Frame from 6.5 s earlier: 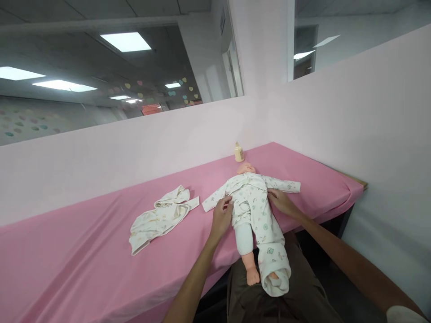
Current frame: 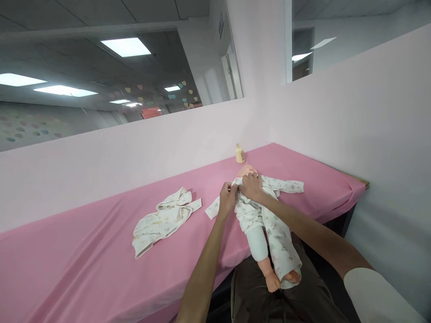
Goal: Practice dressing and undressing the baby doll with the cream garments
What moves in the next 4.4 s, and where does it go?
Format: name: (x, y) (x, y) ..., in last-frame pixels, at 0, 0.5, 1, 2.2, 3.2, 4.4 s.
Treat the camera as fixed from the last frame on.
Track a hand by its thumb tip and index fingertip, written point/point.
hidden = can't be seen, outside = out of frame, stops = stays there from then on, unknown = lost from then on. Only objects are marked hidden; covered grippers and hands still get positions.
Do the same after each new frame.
cream baby pants with green print: (271, 229) (271, 228) (269, 226) (265, 227) (261, 230) (265, 238)
left hand: (236, 184)/(235, 189) (240, 203)/(239, 211) (241, 209)/(238, 213) (246, 240)/(249, 236) (251, 272)/(255, 274) (238, 223)/(238, 223)
right hand: (241, 185)/(244, 182) (253, 177)/(250, 175) (281, 187)/(278, 186) (269, 237)/(269, 241) (269, 242)/(266, 245) (278, 229)/(273, 223)

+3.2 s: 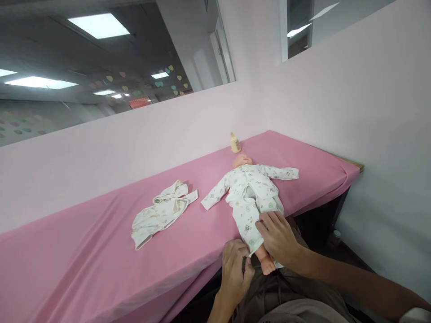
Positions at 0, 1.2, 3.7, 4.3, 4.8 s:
left hand: (245, 257)/(250, 260) (232, 213)/(232, 213) (239, 170)/(242, 171) (238, 168)/(240, 169) (236, 171)/(237, 172)
right hand: (262, 229)/(260, 232) (271, 216)/(266, 211) (240, 166)/(244, 166) (243, 165)/(249, 165) (245, 173)/(242, 172)

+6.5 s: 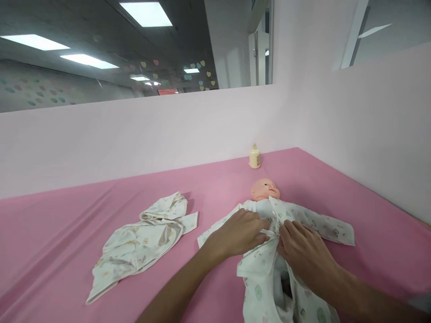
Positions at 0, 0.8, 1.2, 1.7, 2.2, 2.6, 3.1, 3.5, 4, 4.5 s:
baby doll: (278, 258) (278, 258) (278, 258) (278, 258) (278, 258) (285, 264) (284, 250) (280, 250) stops
cream baby top with green print: (275, 235) (278, 242) (280, 226) (286, 222) (289, 220) (285, 220) (288, 222) (286, 219) stops
left hand: (266, 236)/(259, 239) (273, 240)/(270, 250) (252, 227)/(250, 236) (246, 228)/(244, 215) (212, 216)/(215, 215) (220, 218)/(219, 212) (226, 223)/(224, 217) (225, 224)/(224, 221) stops
right hand: (294, 245)/(289, 253) (285, 236)/(286, 248) (307, 227)/(306, 237) (305, 243)/(300, 234) (359, 220)/(348, 216) (249, 226)/(245, 215) (243, 225)/(239, 213) stops

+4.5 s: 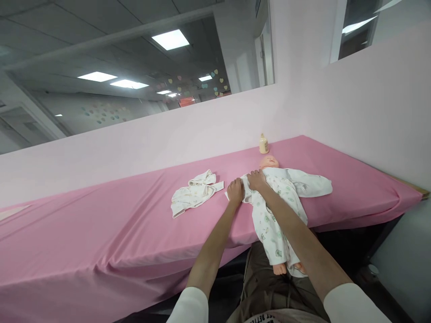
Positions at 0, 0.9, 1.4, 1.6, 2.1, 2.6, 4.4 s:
cream baby top with green print: (281, 179) (280, 179) (282, 180) (281, 179) (284, 179) (287, 180) (296, 180)
left hand: (240, 183)/(240, 182) (228, 187)/(230, 186) (237, 181)/(237, 188) (237, 178)/(239, 185) (235, 180)/(236, 187) (228, 182)/(232, 187) (229, 175)/(230, 176)
right hand: (251, 181)/(249, 177) (256, 177)/(251, 172) (259, 175)/(253, 167) (255, 176)/(250, 172) (247, 185)/(243, 179) (245, 178)/(248, 171) (325, 174)/(327, 179)

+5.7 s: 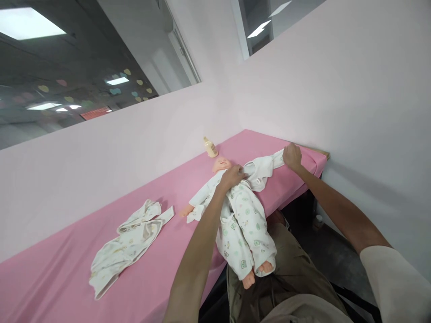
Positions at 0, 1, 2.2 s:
cream baby top with green print: (259, 170) (270, 173) (270, 177)
left hand: (246, 174)/(243, 174) (253, 176)/(254, 170) (258, 171)/(258, 167)
right hand: (286, 147)/(285, 148) (296, 147)/(291, 149) (281, 160)/(279, 165)

